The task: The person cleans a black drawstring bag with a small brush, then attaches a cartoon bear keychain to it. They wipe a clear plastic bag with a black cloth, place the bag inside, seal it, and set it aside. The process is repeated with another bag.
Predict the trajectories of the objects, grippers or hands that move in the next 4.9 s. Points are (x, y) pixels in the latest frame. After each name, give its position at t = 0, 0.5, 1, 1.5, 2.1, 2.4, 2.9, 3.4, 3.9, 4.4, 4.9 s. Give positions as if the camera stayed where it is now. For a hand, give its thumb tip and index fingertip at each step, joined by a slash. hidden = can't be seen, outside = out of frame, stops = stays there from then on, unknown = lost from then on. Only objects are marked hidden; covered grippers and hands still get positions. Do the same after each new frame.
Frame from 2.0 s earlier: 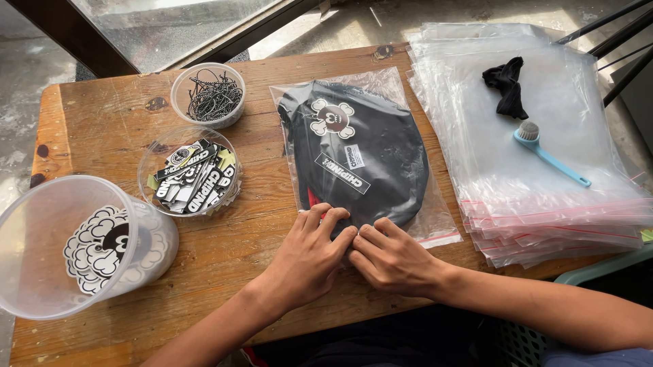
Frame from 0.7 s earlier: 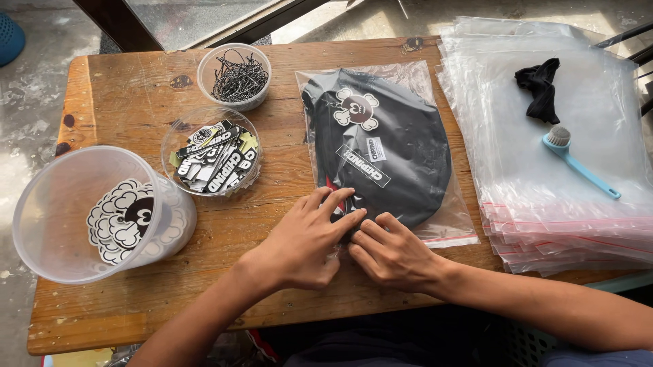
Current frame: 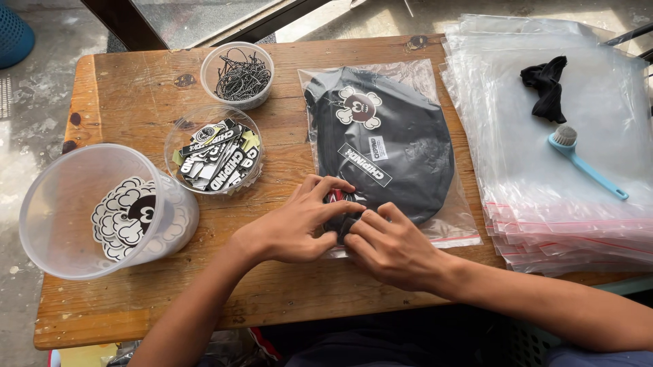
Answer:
black pouch with stickers in clear zip bag: (384, 151) (383, 157) (401, 161) (450, 175) (413, 194) (400, 198) (392, 200) (387, 198) (389, 202) (390, 204) (395, 203)
left hand: (333, 240)/(363, 211) (387, 256)/(388, 230) (370, 210)/(351, 212) (412, 212)/(437, 177) (403, 213)/(415, 199) (359, 184)/(372, 174) (387, 180)/(404, 140) (379, 189)/(394, 148) (398, 166)/(416, 138) (395, 167)/(419, 146) (398, 171)/(421, 151)
right hand: (347, 251)/(353, 243) (375, 79)/(372, 54) (465, 91)/(472, 98) (521, 125)/(533, 128) (450, 142)/(421, 152) (390, 193)/(406, 150) (363, 225)/(409, 156) (359, 228)/(398, 163) (358, 230)/(397, 168) (374, 246)/(376, 197) (376, 264)/(375, 213)

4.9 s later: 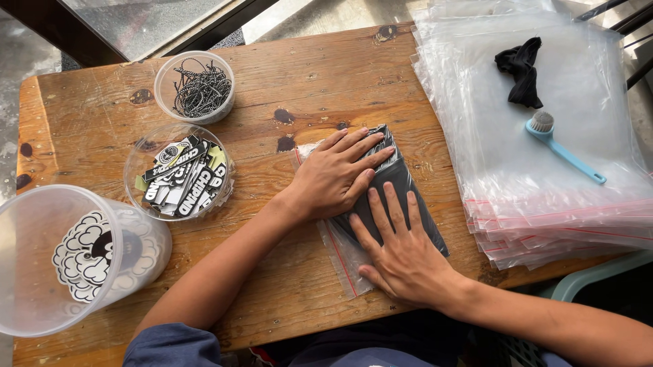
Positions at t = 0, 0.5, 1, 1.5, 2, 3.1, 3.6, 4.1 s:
left hand: (372, 174)/(394, 151) (374, 175)/(395, 150) (372, 175)/(394, 149) (350, 218)/(360, 209) (339, 246)/(348, 240) (337, 246)/(351, 240) stops
right hand: (357, 271)/(352, 220) (385, 316)/(363, 271) (370, 232)/(394, 173) (368, 233)/(393, 172) (291, 145)/(301, 143) (302, 162)/(317, 157) (305, 171)/(317, 164) (301, 150)/(312, 152)

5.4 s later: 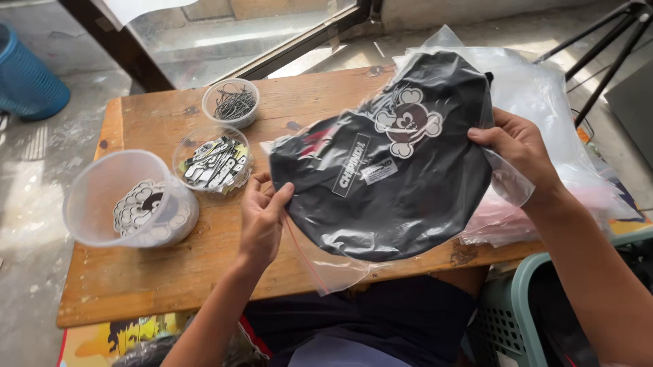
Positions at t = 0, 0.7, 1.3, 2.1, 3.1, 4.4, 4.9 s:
black pouch with stickers in clear zip bag: (388, 168) outside outside hidden hidden hidden hidden
black pouch with white label: hidden hidden hidden outside (648, 283) (360, 188) (369, 188)
small light blue brush: (518, 154) (518, 154) (518, 154) (518, 154) (518, 154) (518, 154) (464, 137)
left hand: (288, 187)/(276, 178) outside outside/(237, 341) outside/(647, 339) (592, 260)/(604, 248) (323, 191)/(313, 191) (327, 192)/(315, 196)
right hand: (467, 133)/(457, 120) (178, 332)/(148, 319) (415, 256)/(400, 239) outside outside (525, 155)/(535, 146) (471, 147)/(473, 138)

